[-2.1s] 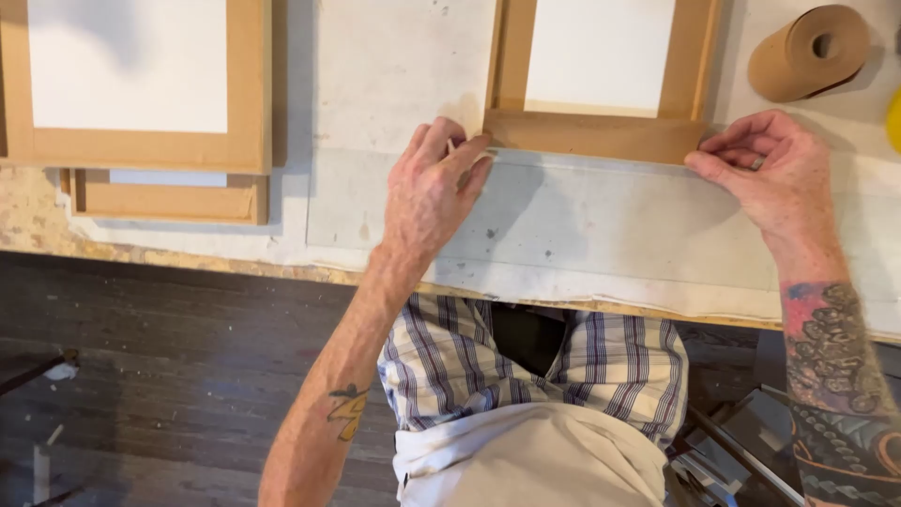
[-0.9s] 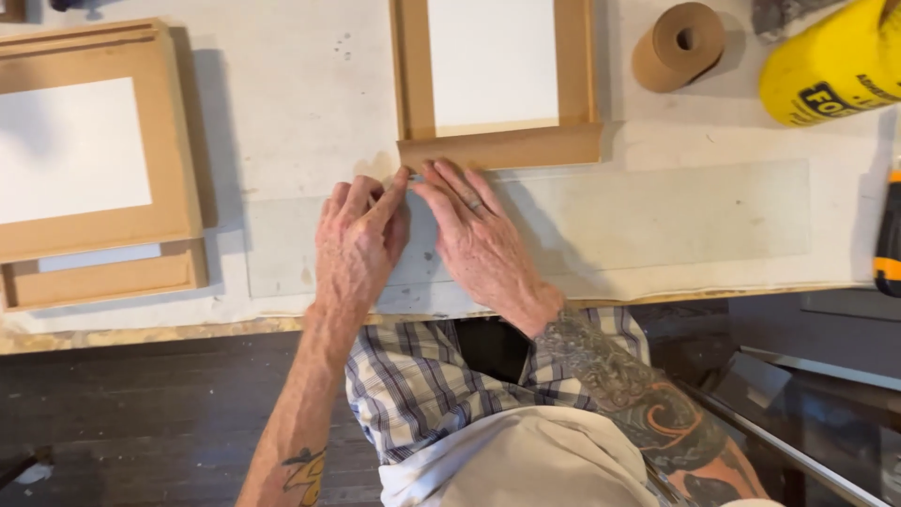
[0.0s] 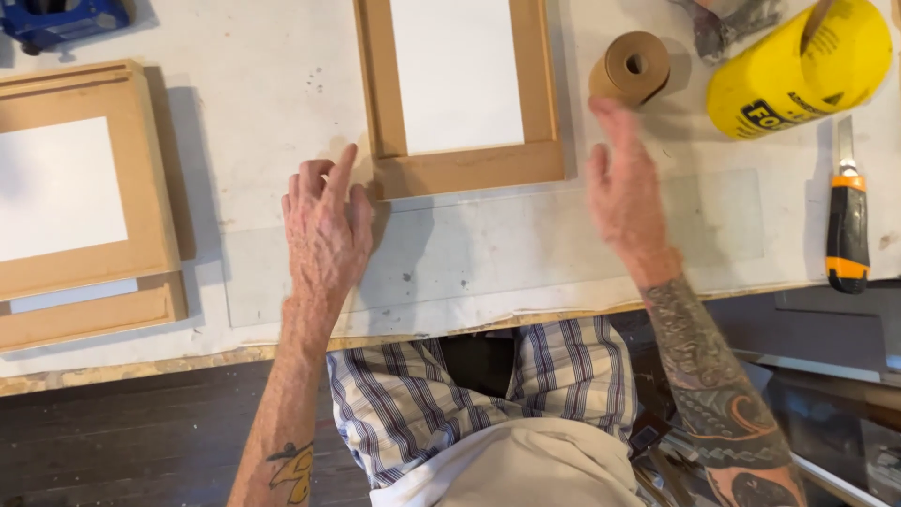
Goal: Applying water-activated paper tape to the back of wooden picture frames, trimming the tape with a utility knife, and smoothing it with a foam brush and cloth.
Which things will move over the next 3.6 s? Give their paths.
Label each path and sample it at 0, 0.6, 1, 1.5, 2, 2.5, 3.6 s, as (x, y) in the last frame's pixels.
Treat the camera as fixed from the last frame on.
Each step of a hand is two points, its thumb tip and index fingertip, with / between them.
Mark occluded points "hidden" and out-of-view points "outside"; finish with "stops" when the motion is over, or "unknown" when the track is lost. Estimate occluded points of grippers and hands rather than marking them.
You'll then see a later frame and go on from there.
wooden picture frame with white backing: (456, 68) (454, 63) (449, 57) (453, 51) (453, 51) (452, 48) (444, 56)
left hand: (355, 192)/(354, 156) (365, 99)/(344, 76) (337, 94)/(328, 66) (386, 222)/(370, 171) (386, 242)/(377, 191) (375, 97)/(336, 60) (366, 277)/(395, 256)
right hand: (594, 148)/(594, 101) (548, 78)/(540, 58) (562, 73)/(551, 57) (437, 227)/(428, 172) (496, 247)/(496, 188) (538, 79)/(543, 41) (822, 256)/(824, 208)

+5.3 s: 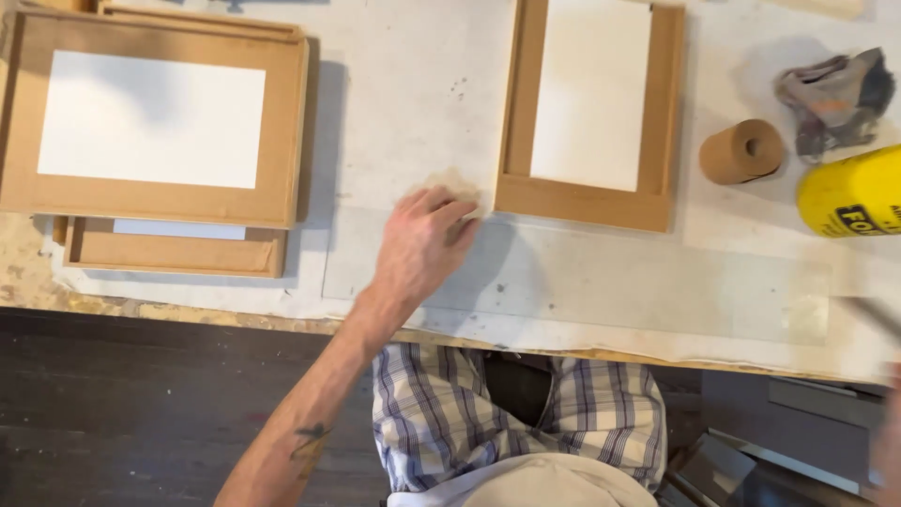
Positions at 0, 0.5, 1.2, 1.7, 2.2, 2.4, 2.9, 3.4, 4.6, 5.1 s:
black and orange utility knife: (880, 317) (505, 257) (491, 255) (492, 254) (491, 263) (491, 273) (492, 299) (492, 264) (492, 294) (683, 331)
left hand: (474, 224)/(474, 209) (483, 209)/(486, 181) (485, 205)/(484, 189) (485, 199)/(479, 191) (485, 205)/(479, 191) (486, 201)/(482, 189) (488, 197)/(481, 181) (483, 205)/(488, 184) (486, 200)/(483, 182) (661, 179)/(652, 184)
right hand: (819, 324)/(840, 293) (487, 250)/(502, 225) (478, 247)/(480, 224) (480, 248)/(479, 226) (477, 261)/(479, 239) (478, 273)/(481, 249) (474, 303)/(483, 274) (477, 262)/(482, 237) (472, 302)/(482, 268) (653, 324)/(677, 303)

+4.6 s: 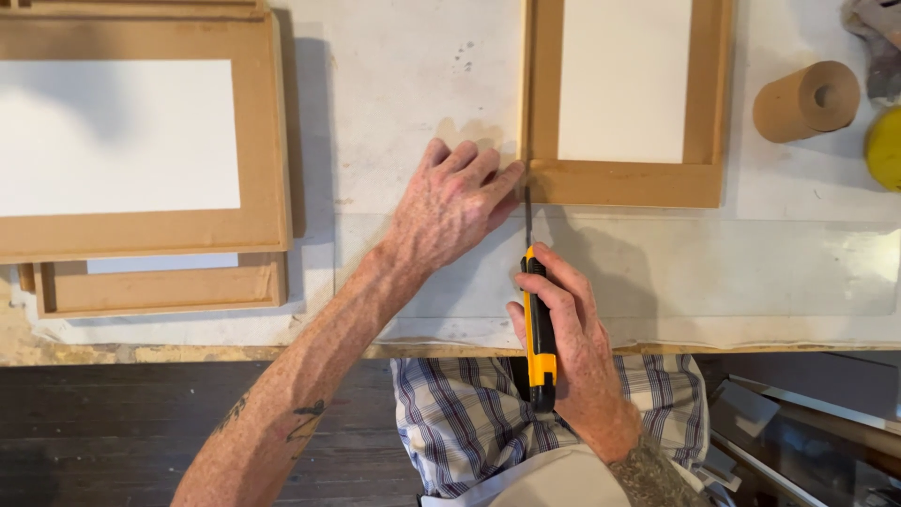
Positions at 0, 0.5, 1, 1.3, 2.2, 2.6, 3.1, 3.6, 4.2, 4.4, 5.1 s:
black and orange utility knife: (536, 307) (741, 328) (739, 307) (730, 284) (734, 266) (730, 275) (731, 309) (857, 283) outside stops
left hand: (514, 189)/(509, 169) (719, 142)/(710, 150) (710, 160)/(722, 155) (704, 158)/(725, 149) (703, 175)/(734, 127) (703, 154)/(737, 126) (719, 123)/(735, 121) (743, 136)/(777, 135) (526, 210)/(524, 196) (522, 206)/(521, 204) (514, 208)/(512, 205)
right hand: (512, 315)/(522, 278) (720, 317)/(751, 294) (737, 295)/(756, 270) (730, 284)/(746, 249) (724, 260)/(754, 230) (719, 273)/(746, 243) (719, 314)/(742, 280) outside (714, 227)/(724, 216) (685, 214)/(691, 202) (563, 212)/(559, 198)

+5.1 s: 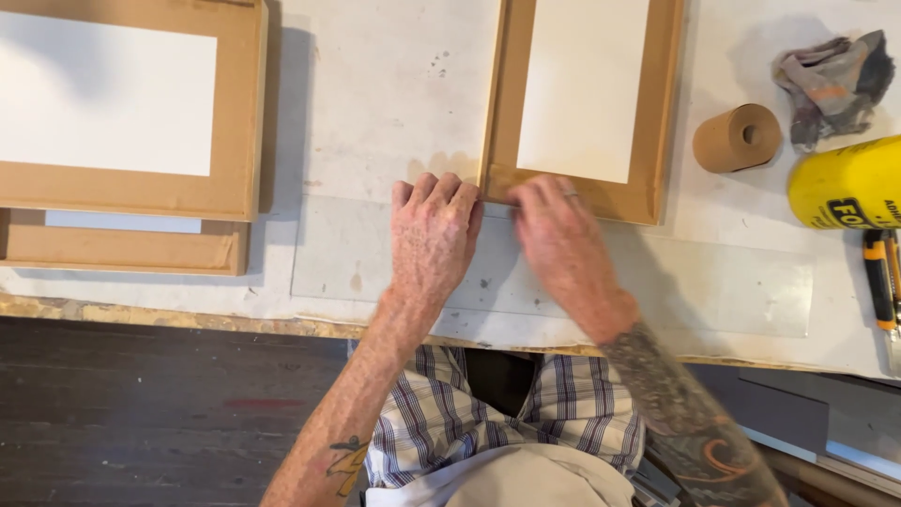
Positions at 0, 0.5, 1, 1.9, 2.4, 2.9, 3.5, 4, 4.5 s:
strip of brown paper tape: (580, 197) (578, 195) (599, 196) (566, 192) stops
gray cloth rag: (833, 87) (833, 87) (833, 87) (833, 87) (833, 87) (798, 38) (533, 117) (535, 118) (681, 145)
left hand: (472, 206)/(471, 202) (479, 208)/(478, 201) (482, 210)/(484, 183) (497, 218)/(497, 195) (511, 222)/(507, 206) (527, 274)/(521, 234) (551, 272)/(505, 210) (562, 278)/(507, 209) (561, 275)/(515, 210)
right hand: (518, 214)/(515, 200) (625, 228)/(636, 218) (506, 221)/(504, 196) (585, 226)/(588, 212) (670, 194)/(679, 182) (801, 32)/(775, 11) (497, 197)/(488, 192) (505, 200)/(495, 195) (659, 209)/(637, 218)

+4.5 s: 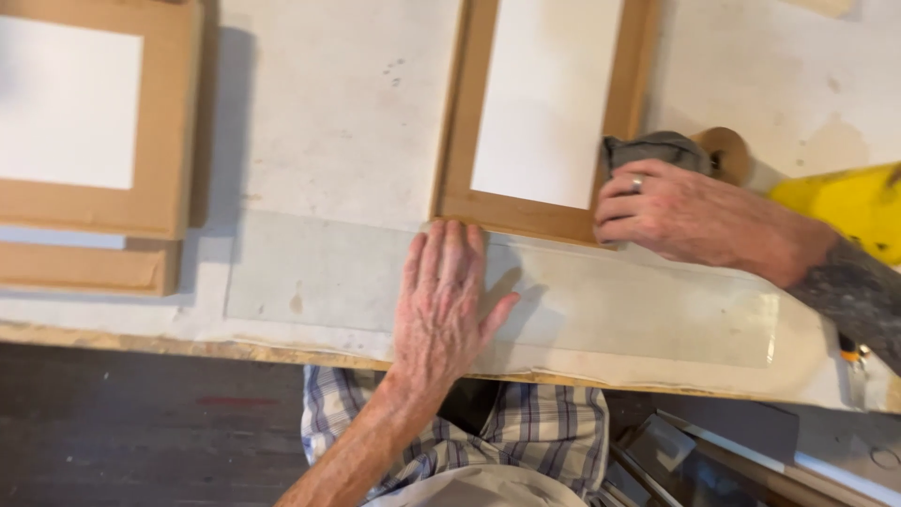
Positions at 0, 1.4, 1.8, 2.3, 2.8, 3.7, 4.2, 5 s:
wooden picture frame with white backing: (546, 93) (546, 93) (546, 93) (546, 93) (546, 93) (546, 93) (546, 93) outside
gray cloth rag: (650, 161) (526, 116) (501, 130) (520, 108) (480, 136) (557, 218) (876, 111) (825, 113)
left hand: (520, 293)/(473, 223) (520, 295)/(470, 217) (519, 292)/(467, 216) (520, 293)/(469, 222) (526, 303)/(468, 221) (517, 292)/(474, 225) (511, 278)/(484, 229) (524, 144)/(448, 83)
right hand: (626, 226)/(603, 235) (496, 196)/(472, 181) (455, 197)/(442, 181) (464, 172)/(456, 162) (446, 203)/(440, 203) (563, 224)/(543, 214) outside outside

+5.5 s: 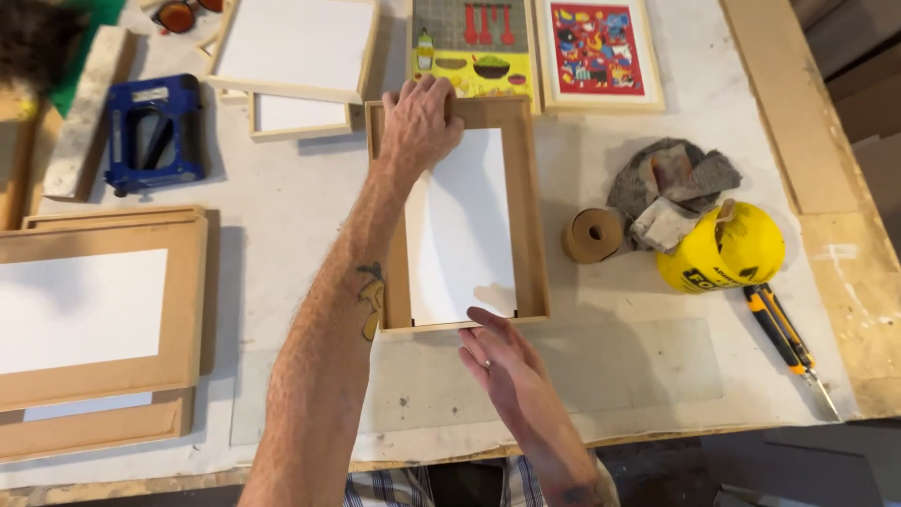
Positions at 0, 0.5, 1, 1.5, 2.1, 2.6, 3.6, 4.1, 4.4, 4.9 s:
roll of brown paper tape: (593, 235) (593, 235) (593, 235) (593, 235) (593, 235) (593, 235) (469, 320) (475, 287) (483, 289) (491, 286)
left hand: (449, 115)/(449, 100) (449, 134)/(456, 120) (486, 160)/(505, 157) (408, 171)/(382, 148) (375, 180)/(386, 148) (509, 162)/(516, 151) (426, 318)/(422, 298) (380, 309)/(373, 291) (386, 316)/(378, 310) (378, 318)/(374, 309)
right hand: (482, 333)/(466, 312) (494, 327)/(470, 311) (523, 371)/(501, 366) (526, 406)/(505, 400) (547, 417)/(523, 409) (568, 423)/(545, 417) (443, 356)/(443, 291) (442, 329)/(442, 271) (446, 327)/(445, 272) (451, 326)/(451, 274)

